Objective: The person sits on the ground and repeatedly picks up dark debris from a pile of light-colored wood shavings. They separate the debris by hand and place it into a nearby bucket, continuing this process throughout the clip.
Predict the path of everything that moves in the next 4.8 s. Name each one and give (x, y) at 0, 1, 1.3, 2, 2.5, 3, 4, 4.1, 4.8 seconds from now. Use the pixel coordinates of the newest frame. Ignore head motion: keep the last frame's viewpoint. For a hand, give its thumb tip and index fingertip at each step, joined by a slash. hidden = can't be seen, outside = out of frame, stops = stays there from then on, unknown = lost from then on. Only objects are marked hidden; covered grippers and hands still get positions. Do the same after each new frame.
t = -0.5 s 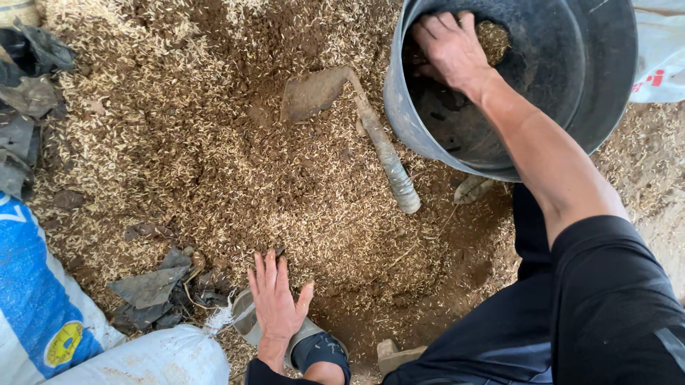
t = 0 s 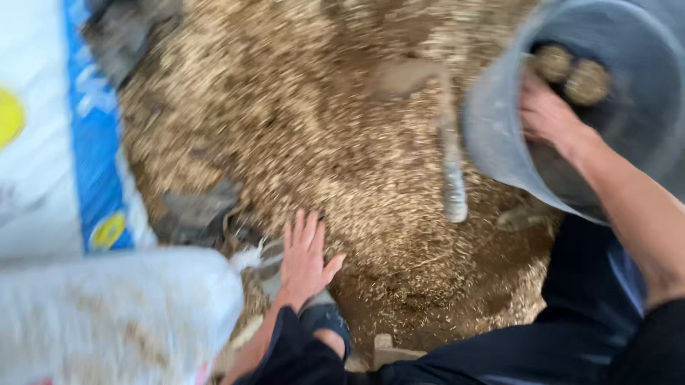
flat dusty gray plastic bag: (199, 205) (199, 180) (304, 220) hidden hidden hidden hidden hidden hidden
small black plastic seedling bag: (187, 230) (187, 230) (187, 230) (266, 225) (325, 221) (368, 245) (357, 245) (354, 241) (375, 230)
left hand: (341, 256)/(320, 224) (214, 187)/(209, 192) (286, 222)/(287, 230) (187, 206)/(184, 198) (320, 218)/(323, 224) (359, 247)/(359, 246) (346, 235)/(347, 224) (342, 230)/(341, 221) (364, 224)/(361, 217)
right hand: (504, 103)/(496, 92) (525, 188)/(527, 180) (374, 243)/(366, 216) (384, 143)/(377, 122) (343, 226)/(340, 206) (385, 228)/(382, 222) (400, 185)/(401, 169) (382, 192)/(384, 160) (415, 241)/(412, 230)

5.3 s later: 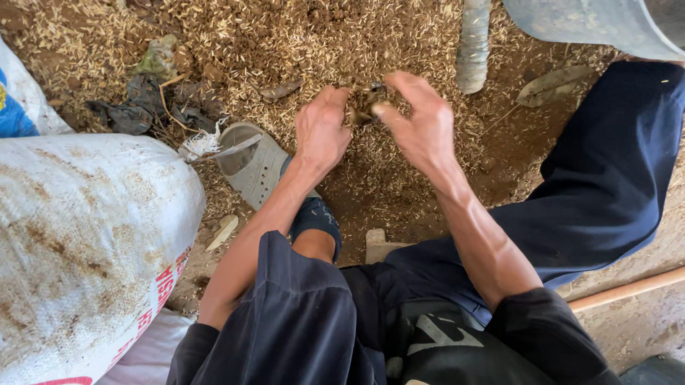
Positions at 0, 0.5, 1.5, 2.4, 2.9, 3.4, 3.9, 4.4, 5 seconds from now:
small black plastic seedling bag: (366, 104) (367, 107) (376, 110) (360, 116) (365, 117) (356, 94) (351, 103) (381, 115) (364, 102)
left hand: (336, 118)/(348, 91) (344, 107)/(340, 99) (352, 91)/(346, 94) (343, 107)/(339, 101) (346, 108)/(347, 102) (341, 111)/(340, 105) (332, 114)/(329, 98) (360, 97)/(360, 99) (349, 106)/(349, 103)
right hand: (380, 105)/(384, 75) (366, 121)/(366, 108) (454, 106)/(481, 89) (407, 125)/(405, 101) (391, 121)/(379, 103) (362, 85)/(359, 71) (385, 154)/(389, 108) (396, 146)/(391, 136) (381, 114)/(376, 82)

